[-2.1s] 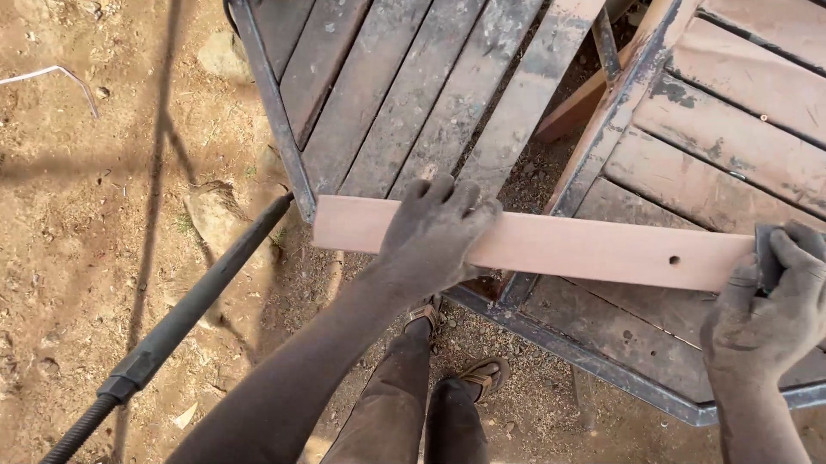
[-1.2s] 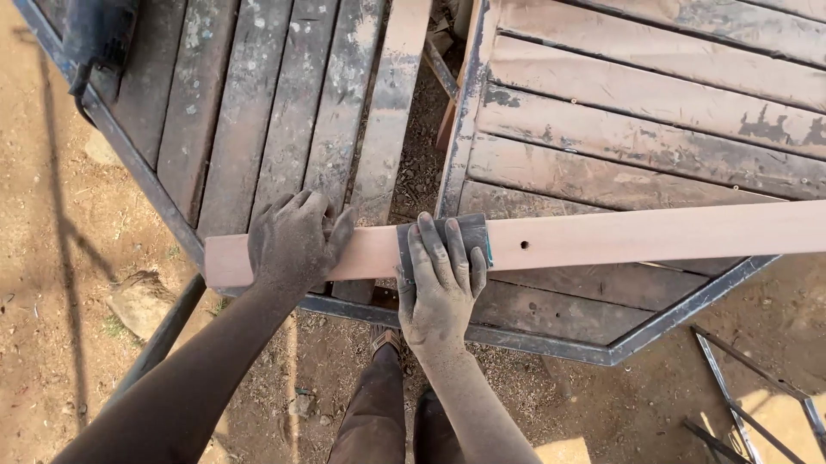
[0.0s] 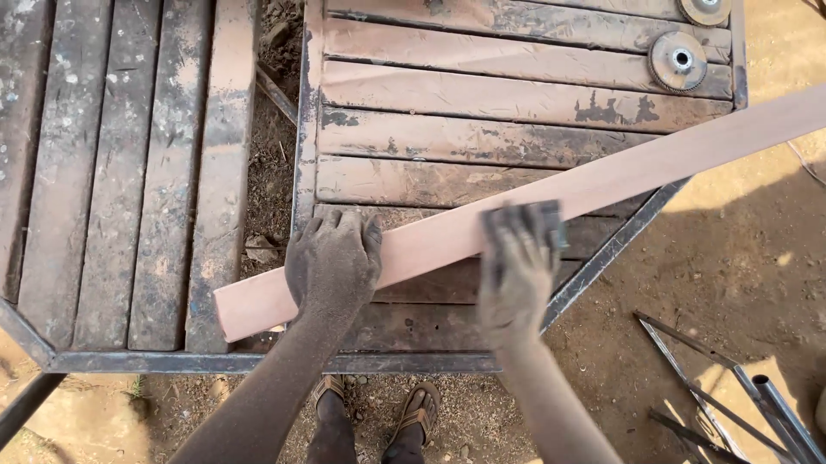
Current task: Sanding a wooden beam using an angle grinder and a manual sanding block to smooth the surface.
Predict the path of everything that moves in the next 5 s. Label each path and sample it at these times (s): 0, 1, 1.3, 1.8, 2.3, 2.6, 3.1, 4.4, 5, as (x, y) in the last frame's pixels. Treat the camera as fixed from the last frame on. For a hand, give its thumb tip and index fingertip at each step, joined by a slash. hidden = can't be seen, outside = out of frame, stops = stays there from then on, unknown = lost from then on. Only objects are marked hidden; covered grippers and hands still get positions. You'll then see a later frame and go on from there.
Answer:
long pinkish beam with drilled holes: (506, 214) (532, 202) (531, 200) (531, 208) (530, 205) (529, 206) (530, 205) (534, 202) (538, 204)
dark gray sandpaper pad: (523, 228) (659, 191) (670, 181) (691, 179) (693, 205) (754, 136) (653, 147) (610, 185) (565, 208)
left hand: (374, 218)/(356, 229) (358, 228)/(344, 242) (357, 229)/(342, 240) (359, 233)/(344, 245) (358, 227)/(345, 242) (358, 226)/(346, 238) (359, 228)/(346, 243) stops
right hand: (488, 241)/(492, 214) (623, 199)/(628, 177) (628, 206)/(626, 181) (665, 194)/(663, 168) (665, 219)/(656, 197) (752, 138)/(765, 119) (621, 175)/(609, 154) (588, 205)/(587, 181) (553, 234)/(544, 214)

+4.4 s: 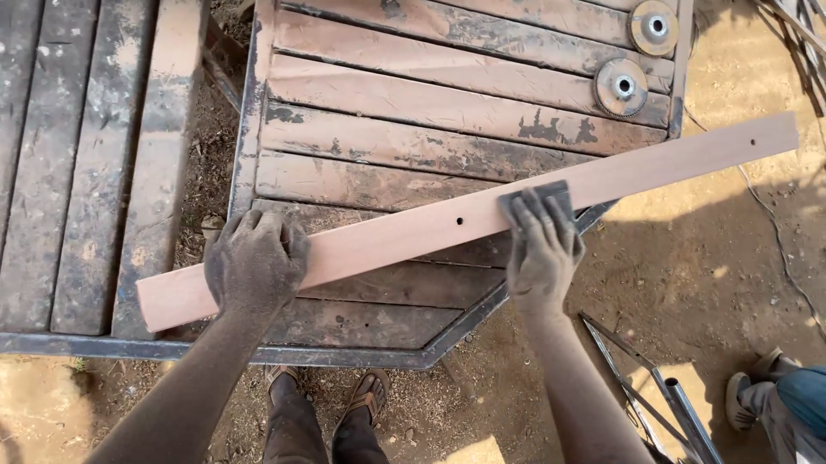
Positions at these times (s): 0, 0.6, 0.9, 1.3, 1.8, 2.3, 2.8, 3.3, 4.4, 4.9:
long pinkish beam with drilled holes: (465, 219) (467, 221) (466, 221) (465, 218) (458, 227) (420, 251) (404, 263) (421, 248) (446, 236) (412, 242)
dark gray sandpaper pad: (536, 209) (493, 226) (589, 198) (500, 207) (383, 258) (370, 264) (363, 269) (363, 266) (209, 285) (233, 275)
left hand: (295, 228)/(283, 240) (297, 233)/(284, 243) (300, 231)/(288, 242) (294, 237)/(282, 245) (296, 227)/(284, 242) (248, 241)/(228, 234) (168, 314)/(159, 272) (227, 317)/(170, 259) (211, 307)/(165, 273) (220, 310)/(167, 270)
right hand: (515, 226)/(517, 203) (480, 250)/(475, 230) (564, 200)/(562, 190) (469, 223)/(465, 208) (335, 272)/(349, 243) (330, 281)/(347, 248) (326, 288)/(343, 254) (328, 284)/(344, 251) (175, 314)/(177, 287) (195, 294)/(206, 264)

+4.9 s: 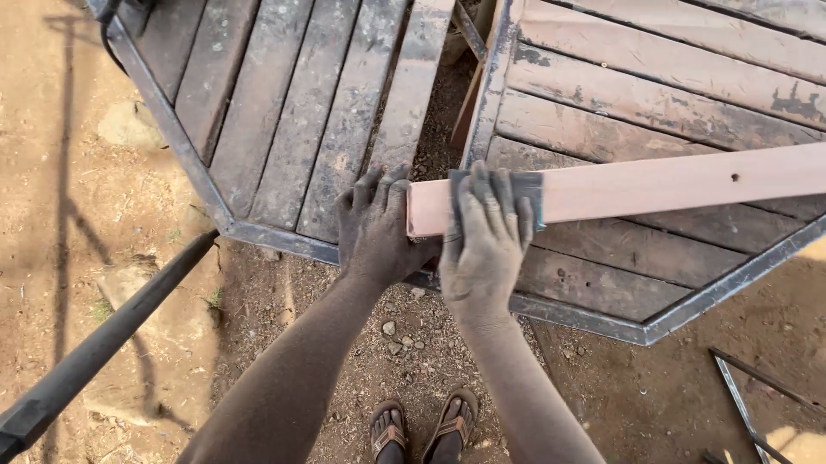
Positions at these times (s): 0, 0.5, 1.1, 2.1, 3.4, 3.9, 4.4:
long pinkish beam with drilled holes: (729, 178) (728, 179) (716, 187) (699, 187) (686, 186) (695, 187) (697, 178)
dark gray sandpaper pad: (497, 198) (534, 205) (519, 233) (616, 232) (629, 216) (521, 223) (621, 217)
right hand: (456, 212)/(466, 185) (486, 218)/(498, 191) (477, 244)/(494, 212) (555, 238)/(576, 208) (606, 242)/(620, 214) (481, 226)/(499, 195) (567, 224)/(592, 196)

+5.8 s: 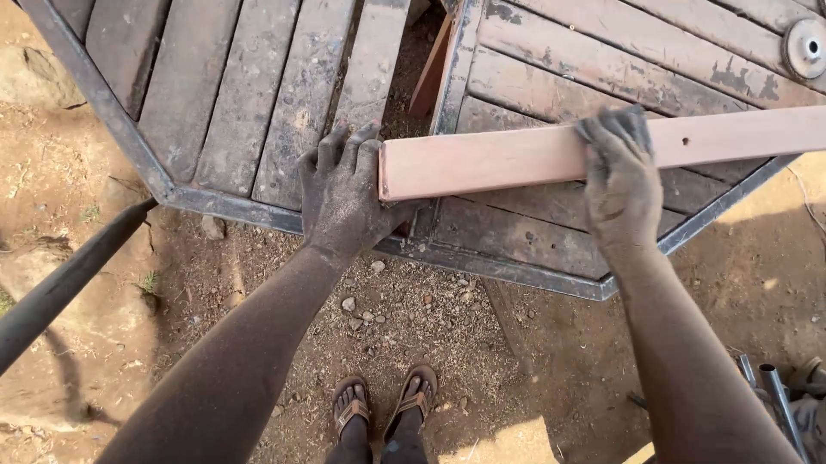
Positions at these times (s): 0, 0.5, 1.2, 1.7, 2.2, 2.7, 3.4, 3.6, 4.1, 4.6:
long pinkish beam with drilled holes: (684, 140) (686, 133) (668, 133) (688, 136) (685, 131) (679, 133) (654, 144) (666, 127) (667, 125) (664, 137)
dark gray sandpaper pad: (614, 131) (584, 144) (698, 140) (666, 136) (641, 140) (539, 146) (445, 154) (433, 144) (488, 141) (414, 176)
left hand: (417, 204)/(380, 143) (417, 204)/(380, 144) (416, 203)/(379, 144) (413, 205)/(379, 144) (413, 202)/(380, 146) (416, 201)/(378, 146) (407, 198)/(380, 147) (417, 205)/(378, 146) (416, 200)/(378, 146) (400, 196)/(382, 155)
right hand: (574, 144)/(575, 116) (556, 181)/(552, 156) (657, 157)/(664, 130) (635, 142)/(635, 119) (608, 161)/(603, 135) (495, 178)/(500, 144) (421, 185)/(415, 148) (425, 173)/(419, 136) (447, 174)/(449, 138) (396, 215)/(392, 170)

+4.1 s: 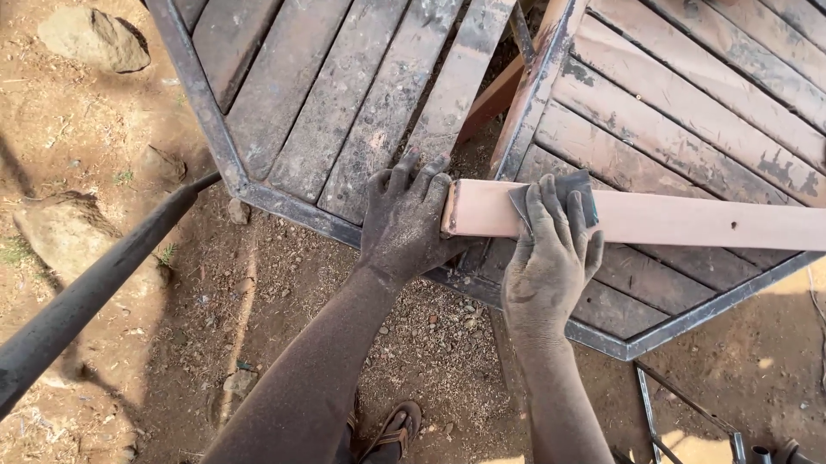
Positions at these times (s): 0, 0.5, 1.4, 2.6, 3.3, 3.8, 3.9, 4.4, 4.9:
long pinkish beam with drilled holes: (732, 224) (725, 233) (725, 239) (750, 235) (750, 228) (737, 228) (727, 226) (703, 222) (754, 230)
dark gray sandpaper pad: (555, 204) (477, 222) (579, 228) (601, 217) (531, 217) (678, 217) (696, 213) (688, 217) (707, 219)
left hand: (469, 242)/(446, 186) (453, 234)/(445, 194) (469, 245)/(447, 189) (469, 250)/(449, 189) (476, 239)/(450, 185) (475, 245)/(451, 186) stops
right hand: (509, 226)/(517, 193) (453, 254)/(459, 213) (532, 244)/(544, 208) (562, 238)/(574, 206) (493, 235)/(523, 202) (632, 211)/(654, 192) (671, 219)/(683, 193) stops

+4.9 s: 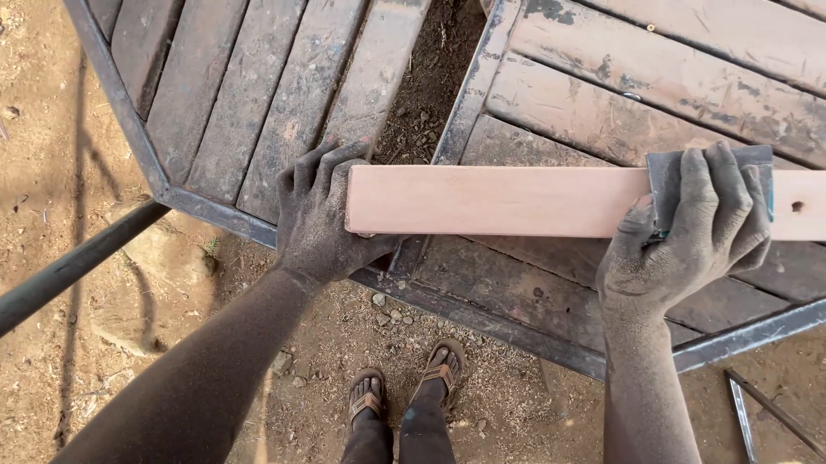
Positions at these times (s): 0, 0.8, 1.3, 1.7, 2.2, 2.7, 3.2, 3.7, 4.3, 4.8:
long pinkish beam with drilled holes: (790, 205) outside outside (789, 210) (793, 216) (769, 207) (762, 216) (767, 215) (800, 212) (805, 220)
dark gray sandpaper pad: (710, 189) (822, 240) (792, 236) (634, 229) (542, 214) (572, 177) (475, 206) (624, 214) (773, 225) (639, 201)
left hand: (406, 239)/(370, 159) (409, 233)/(366, 157) (401, 235)/(362, 170) (398, 232)/(359, 167) (396, 235)/(362, 168) (398, 234)/(360, 169) (396, 236)/(359, 170) (400, 234)/(358, 168) (395, 238)/(357, 169) (399, 237)/(359, 175)
right hand: (650, 199)/(685, 155) (764, 231)/(784, 205) (729, 252)/(746, 212) (592, 270)/(596, 231) (511, 256)/(512, 218) (554, 221)/(551, 183) (446, 223)/(456, 196) (554, 215)/(572, 197) (731, 216)/(750, 209) (590, 218)/(603, 191)

